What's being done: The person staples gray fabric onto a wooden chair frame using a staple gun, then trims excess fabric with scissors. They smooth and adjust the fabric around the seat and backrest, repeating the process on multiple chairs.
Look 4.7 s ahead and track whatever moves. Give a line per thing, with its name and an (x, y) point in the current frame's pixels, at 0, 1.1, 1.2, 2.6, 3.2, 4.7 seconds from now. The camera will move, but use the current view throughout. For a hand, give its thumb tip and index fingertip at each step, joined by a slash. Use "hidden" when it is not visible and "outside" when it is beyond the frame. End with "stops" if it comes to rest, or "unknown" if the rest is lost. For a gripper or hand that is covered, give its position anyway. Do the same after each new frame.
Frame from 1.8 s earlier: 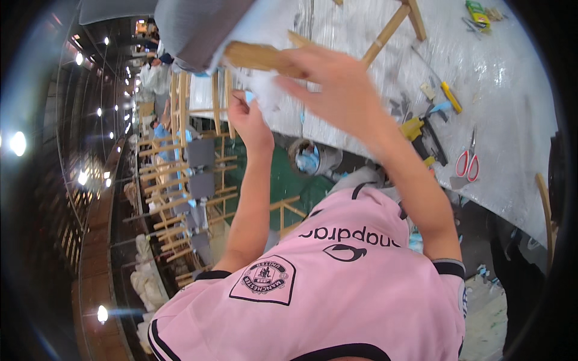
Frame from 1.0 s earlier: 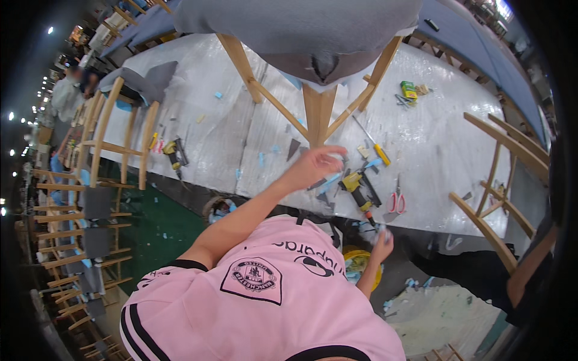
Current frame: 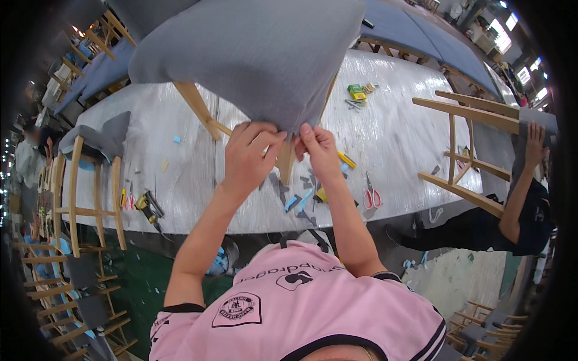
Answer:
gray fabric chair seat cover: (257, 56) (234, 59) (233, 61) (236, 70) (254, 46) (275, 47)
left hand: (280, 140)/(278, 138) (108, 134)/(109, 120) (109, 132)/(111, 117) (314, 55)/(299, 16) (321, 81)/(230, 92) (315, 79)/(248, 59)
right hand: (305, 128)/(297, 145) (311, 99)/(302, 101) (312, 101)/(302, 102) (305, 97)/(300, 123) outside unknown

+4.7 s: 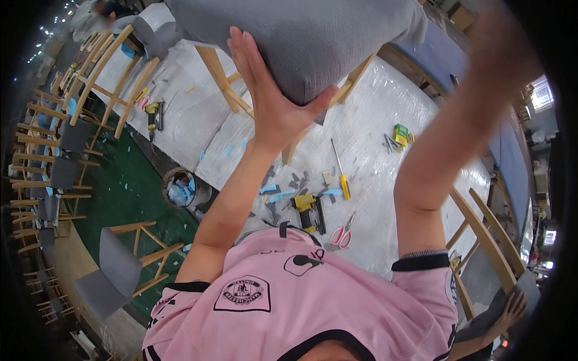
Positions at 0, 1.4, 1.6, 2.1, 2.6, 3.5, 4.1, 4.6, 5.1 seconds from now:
yellow-handled screwdriver: (341, 175) (341, 175) (341, 175) (341, 175) (335, 169) (336, 133) (310, 107) (323, 102) hidden
gray fabric chair seat cover: (303, 36) (296, 38) (299, 42) (305, 29) (332, 12) (321, 27) (319, 28) (332, 27) (337, 37)
left hand: (332, 94)/(248, 37) (310, 112)/(326, 90) (308, 102)/(311, 92) (316, 97)/(311, 91) (308, 100)/(312, 95) (308, 99)/(302, 93) (303, 116)/(309, 109) (319, 88)/(307, 38) (316, 73)/(318, 33)

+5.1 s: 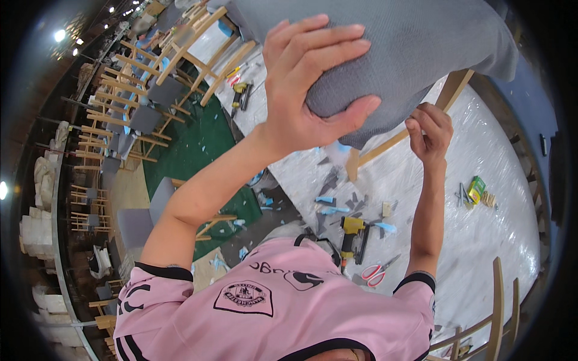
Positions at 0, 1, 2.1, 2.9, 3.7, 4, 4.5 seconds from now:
yellow-handled screwdriver: hidden hidden hidden (398, 216) (393, 198) stops
gray fabric chair seat cover: (397, 54) (398, 60) (403, 62) (367, 91) (394, 45) (358, 29) (350, 29)
left hand: (364, 98)/(360, 46) (344, 106)/(388, 49) (353, 111)/(411, 76) (400, 82)/(449, 32) (348, 14)/(366, 1) (272, 1)/outside (301, 96)/(312, 114)
right hand: (401, 118)/(408, 112) (409, 123)/(418, 120) (398, 126)/(404, 122) (397, 222)/(400, 222) (408, 124)/(402, 141) (340, 106)/(332, 128) (327, 101)/(317, 141)

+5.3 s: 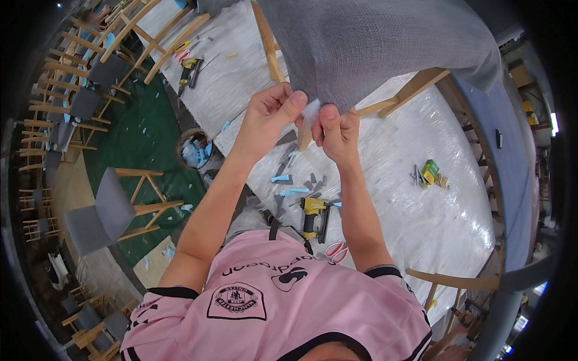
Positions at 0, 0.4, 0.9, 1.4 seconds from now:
gray fabric chair seat cover: (370, 41) (368, 19) (380, 25) (364, 25)
left hand: (300, 93)/(297, 110) (307, 81)/(277, 37) (352, 79)/(357, 13) (407, 66)/(431, 26)
right hand: (325, 104)/(318, 140) (321, 100)/(316, 139) (319, 112)/(315, 145) (313, 111)/(306, 128)

